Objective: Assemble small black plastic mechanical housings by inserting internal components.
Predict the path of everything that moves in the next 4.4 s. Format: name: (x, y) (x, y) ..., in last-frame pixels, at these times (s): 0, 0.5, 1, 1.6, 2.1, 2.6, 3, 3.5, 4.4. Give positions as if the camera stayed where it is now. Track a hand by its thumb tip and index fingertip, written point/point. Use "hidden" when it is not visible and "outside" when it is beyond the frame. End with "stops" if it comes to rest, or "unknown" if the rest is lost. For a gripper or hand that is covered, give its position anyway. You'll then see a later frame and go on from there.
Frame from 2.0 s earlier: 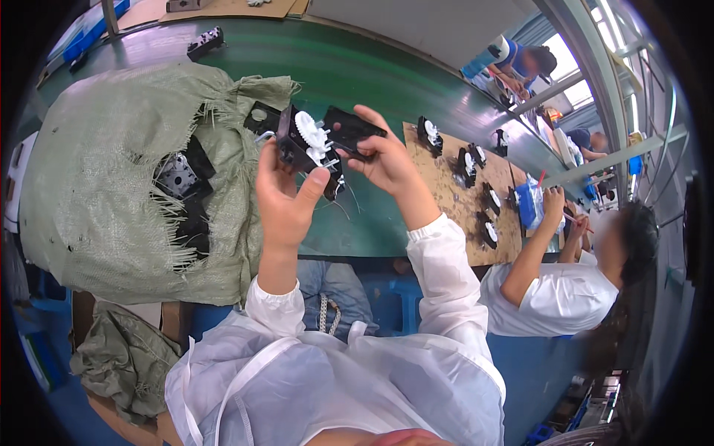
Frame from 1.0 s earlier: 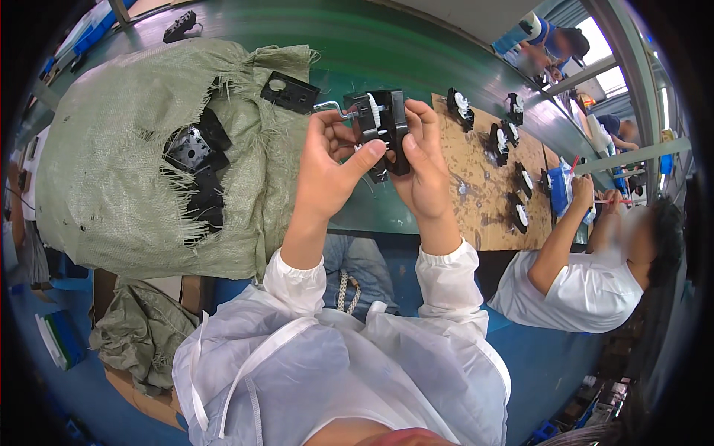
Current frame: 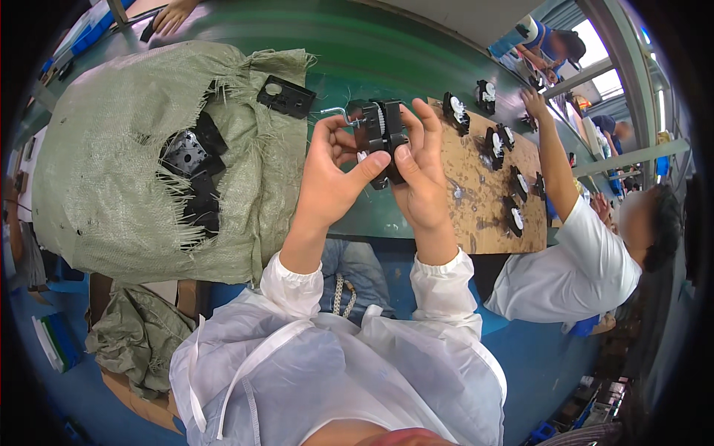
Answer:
black base with white gears: (369, 136) (361, 125) (361, 137) (360, 133) (371, 48) (341, 36) stops
black plastic housing cover: (393, 138) (384, 124) (378, 135) (366, 138) (371, 46) (343, 32) stops
black plastic housing cover: (286, 97) (286, 97) (286, 97) (286, 97) (286, 97) (279, 98) (420, 98) (467, 217) (467, 215)
black base with white gears: hidden (509, 101) (509, 101) (509, 101) (509, 101) (509, 101) (509, 101) (446, 69) (481, 215)
left hand: (382, 158)/(351, 124) (381, 170)/(369, 137) (383, 174)/(370, 135) (384, 175)/(378, 143) (369, 145)/(367, 129) (363, 151)/(368, 143) (384, 93)/(387, 93) (416, 68)/(406, 66) (386, 136)/(397, 136)
right hand: (398, 150)/(410, 102) (388, 161)/(402, 107) (414, 123)/(407, 93) (403, 126)/(387, 110) (391, 30)/(387, 34) (298, 124)/(294, 78) (416, 123)/(432, 76) (446, 235)/(490, 204) (481, 204)/(470, 167)

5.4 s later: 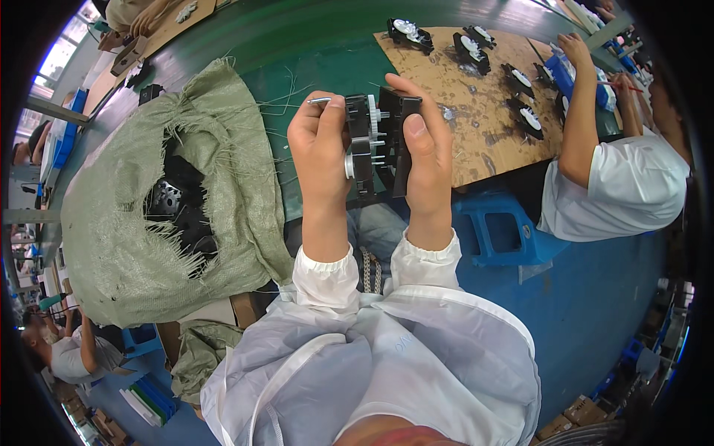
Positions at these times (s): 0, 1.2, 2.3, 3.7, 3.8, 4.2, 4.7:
black plastic housing cover: (397, 142) (388, 148) (385, 120) (129, 89) stops
black base with white gears: (361, 145) (366, 151) (373, 115) (129, 92) stops
left hand: (336, 100)/(344, 106) (341, 111)/(348, 120) (383, 151)/(367, 102) (316, 149)/(315, 140) (321, 163)/(324, 155) (309, 170)/(309, 162) (315, 168)/(312, 159)
right hand: (404, 118)/(388, 83) (388, 118)/(369, 96) (428, 103)/(416, 79) (210, 145)/(198, 112) (202, 201)/(184, 148) (192, 216)/(169, 154) (188, 226)/(167, 177)

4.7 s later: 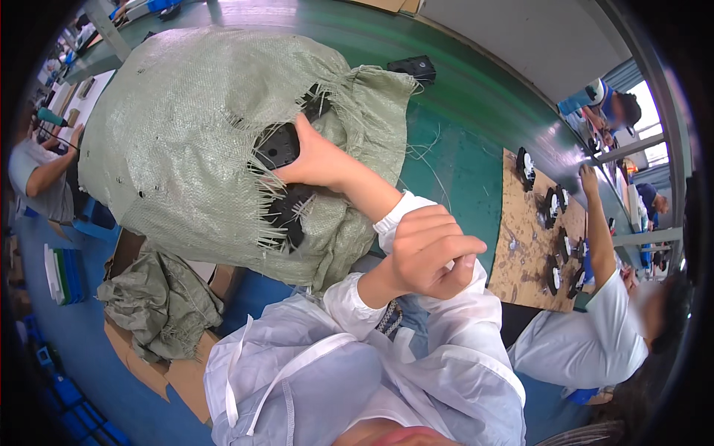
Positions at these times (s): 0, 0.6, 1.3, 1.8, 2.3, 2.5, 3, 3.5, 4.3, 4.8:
black plastic housing cover: hidden (317, 157) (357, 117) (353, 119) (535, 208) (533, 240) (526, 255) (530, 253) (498, 239) (498, 240)
black base with white gears: hidden (575, 166) (575, 166) (575, 166) (575, 166) (575, 166) (549, 135) (616, 243) (532, 259) (532, 260)
black plastic housing cover: hidden (322, 161) (428, 131) (437, 135) stops
black plastic housing cover: hidden (325, 161) (421, 144) (437, 147) stops
black cover with metal plate: hidden (325, 165) (442, 188) stops
black plastic housing cover: hidden (324, 170) (384, 191) stops
left hand: (469, 252)/(479, 250) (459, 250)/(470, 245) (470, 229)/(477, 225) (452, 225)/(465, 220) (548, 129)/(527, 125) (530, 113)/(522, 111) (512, 112)/(507, 109) (521, 140)/(516, 133) (479, 191)/(475, 196) (482, 195)/(479, 201)
right hand: (272, 184)/(277, 120) (310, 119)/(299, 119) (422, 152)/(423, 123) (360, 132)/(369, 96) (517, 211)/(532, 190) (521, 241)/(532, 226) (535, 267)/(521, 236) (543, 263)/(530, 229) (510, 234)/(504, 199) (522, 237)/(507, 201)

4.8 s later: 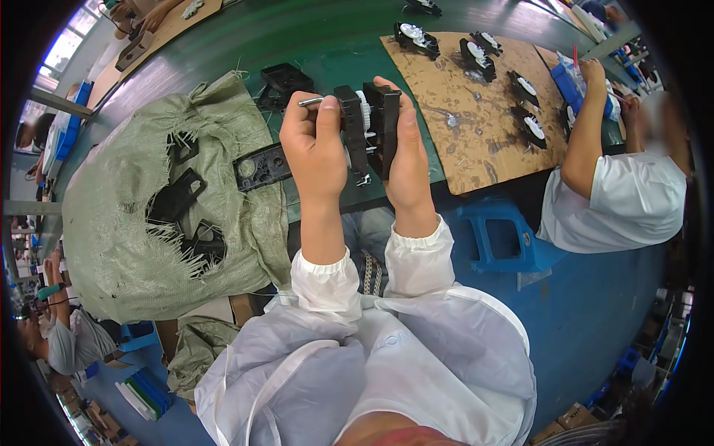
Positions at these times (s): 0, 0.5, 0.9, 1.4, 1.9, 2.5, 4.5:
black plastic housing cover: (384, 130) (385, 128) (377, 127) (385, 127) (319, 60) (229, 38) (69, 160)
black base with white gears: (355, 133) (361, 131) (357, 128) (366, 120) (322, 58) (230, 42) (71, 161)
black base with white gears: (423, 6) (423, 6) (423, 6) (423, 6) (423, 6) (423, 6) outside
left hand: (329, 101)/(333, 108) (339, 103)/(342, 110) (343, 109)/(341, 111) (373, 160)/(360, 123) (327, 71)/(309, 61) (228, 41)/(223, 48) outside/(240, 6)
right hand: (413, 106)/(377, 82) (413, 108)/(376, 88) (399, 114)/(374, 87) (418, 109)/(409, 82) (418, 155)/(433, 129) outside/(252, 379) outside

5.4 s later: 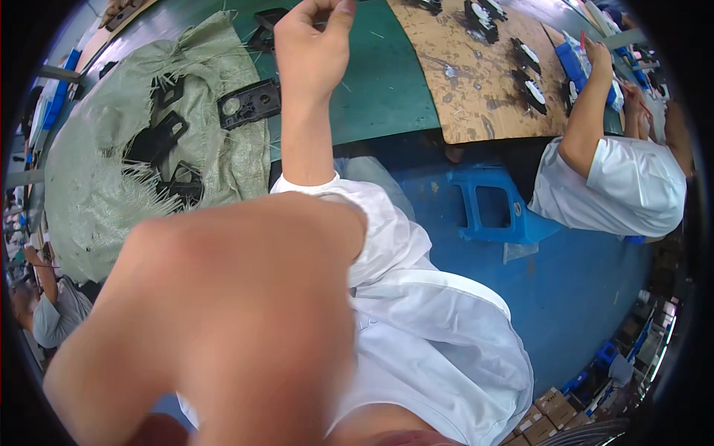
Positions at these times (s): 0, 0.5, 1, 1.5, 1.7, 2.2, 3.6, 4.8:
black base with white gears: outside outside (405, 10) (366, 4) (315, 11) (256, 44) (243, 81) (310, 67)
black plastic housing cover: (271, 21) (271, 21) (271, 21) (271, 21) (271, 21) (271, 21) (338, 12) (329, 50)
black base with white gears: outside outside outside outside outside outside hidden (363, 2)
left hand: (349, 12)/(349, 13) (355, 24)/(353, 21) (362, 38)/(361, 33) (324, 41)/(322, 36) (276, 53)/(271, 47) (211, 78)/(210, 77) (206, 84)/(210, 72) (255, 43)/(273, 42)
right hand: (209, 434)/outside (171, 377)/(145, 385) unknown

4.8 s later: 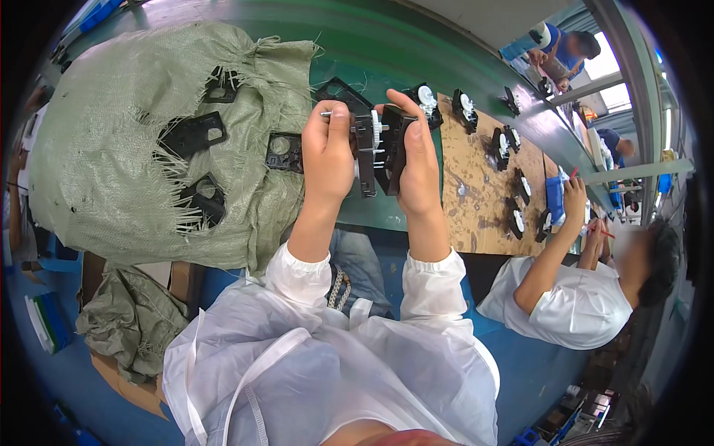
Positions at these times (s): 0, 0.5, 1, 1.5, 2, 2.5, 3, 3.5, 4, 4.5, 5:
black base with white gears: (367, 151) (370, 152) (369, 148) (372, 153) (381, 142) (370, 118) (424, 31) (387, 32) stops
black plastic housing cover: (394, 148) (391, 148) (388, 147) (389, 151) (396, 138) (378, 117) (430, 32) (387, 29) stops
black base with white gears: (510, 101) (510, 101) (510, 101) (510, 101) (510, 101) (510, 101) (510, 101) (510, 101) (345, 23) (328, 82) (257, 99)
left hand: (341, 107)/(353, 115) (346, 112)/(356, 118) (350, 114)/(359, 122) (357, 116)/(366, 124) (388, 134)/(382, 116) (387, 156)/(378, 115) (355, 123)/(351, 101) (359, 128)/(365, 116) (353, 124)/(350, 103) (348, 128)/(323, 80) (312, 118)/(281, 78)
right hand: (415, 121)/(389, 95) (419, 118)/(383, 96) (417, 115)/(379, 103) (422, 120)/(386, 107) (425, 113)/(398, 96) (431, 104)/(420, 85) (472, 43)/(466, 39) (422, 48)/(421, 16) (382, 53)/(371, 4) (373, 106)/(358, 39) (343, 152)/(369, 112)

